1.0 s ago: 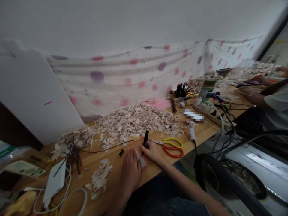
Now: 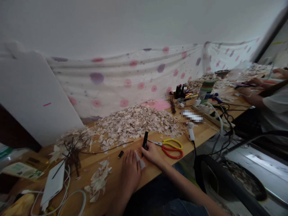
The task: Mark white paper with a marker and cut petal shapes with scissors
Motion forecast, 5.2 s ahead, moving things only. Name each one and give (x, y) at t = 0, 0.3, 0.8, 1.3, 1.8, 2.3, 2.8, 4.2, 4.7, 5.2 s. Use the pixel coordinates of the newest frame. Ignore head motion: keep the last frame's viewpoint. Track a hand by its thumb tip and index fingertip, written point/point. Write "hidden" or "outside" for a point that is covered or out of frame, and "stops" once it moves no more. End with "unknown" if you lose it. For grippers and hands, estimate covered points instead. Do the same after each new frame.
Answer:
black marker pen: (145, 140) (145, 141) (145, 140) (146, 140) (149, 143) (142, 149) (145, 146) (143, 147) (151, 143) (165, 147)
black marker cap: (121, 154) (121, 154) (121, 154) (121, 154) (121, 154) (121, 154) hidden (123, 154) (122, 163) hidden
left hand: (137, 161)/(136, 152) (137, 161)/(136, 152) (137, 161)/(136, 152) (137, 161)/(135, 152) (137, 160)/(134, 151) (142, 162)/(139, 153) (126, 157)/(127, 151) (124, 154)/(123, 151) (123, 161)/(122, 157) unknown
right hand: (138, 146)/(141, 149) (138, 146)/(141, 149) (138, 145)/(141, 149) (139, 144)/(141, 147) (142, 142)/(141, 142) (141, 151)/(137, 143) (142, 145)/(143, 142) (145, 143)/(141, 147) (151, 141)/(146, 140) (162, 138)/(161, 147)

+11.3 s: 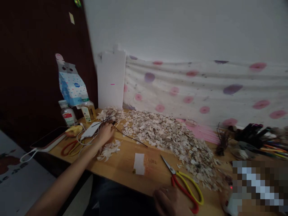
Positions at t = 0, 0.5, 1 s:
white paper piece: (139, 163) (141, 163) (146, 162)
left hand: (116, 131)/(116, 130) (140, 158)/(138, 158) (145, 159)/(145, 160)
right hand: (159, 194)/(157, 202) (161, 189)/(159, 197) (183, 182)/(183, 185)

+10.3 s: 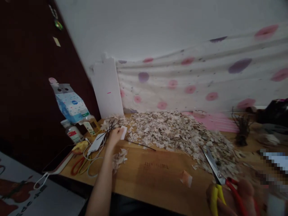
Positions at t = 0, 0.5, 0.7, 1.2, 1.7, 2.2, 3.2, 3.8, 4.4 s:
orange-tinted paper cutout: (186, 178) (186, 178) (186, 178) (194, 175) (190, 167) (179, 162) (163, 151) (178, 161) (166, 147)
scissors with red and yellow handles: (211, 178) (221, 179) (215, 170) (215, 167) (218, 171) (216, 172) (185, 149) (192, 154) (203, 171)
left hand: (126, 129)/(124, 134) (165, 162)/(170, 161) (174, 170)/(187, 167) (190, 169)/(194, 175) (194, 164)/(191, 166) (177, 155)/(172, 154) (157, 149)/(153, 137) (178, 162)/(179, 158) (167, 140)/(165, 145)

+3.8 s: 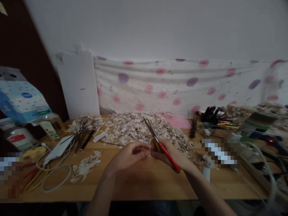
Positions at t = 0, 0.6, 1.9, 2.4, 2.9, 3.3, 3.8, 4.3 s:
orange-tinted paper cutout: (149, 152) (139, 140) (144, 153) (142, 150) stops
scissors with red and yellow handles: (160, 145) (167, 157) (166, 168) (165, 168) (166, 167) (167, 166) (166, 164) (168, 166)
left hand: (149, 153)/(150, 150) (140, 134)/(139, 139) (144, 147)/(143, 148) (142, 144)/(140, 145) (142, 144)/(140, 146) (143, 144)/(141, 145) stops
right hand: (152, 155)/(154, 152) (159, 163)/(158, 156) (155, 182)/(160, 166) (155, 180)/(160, 166) unknown

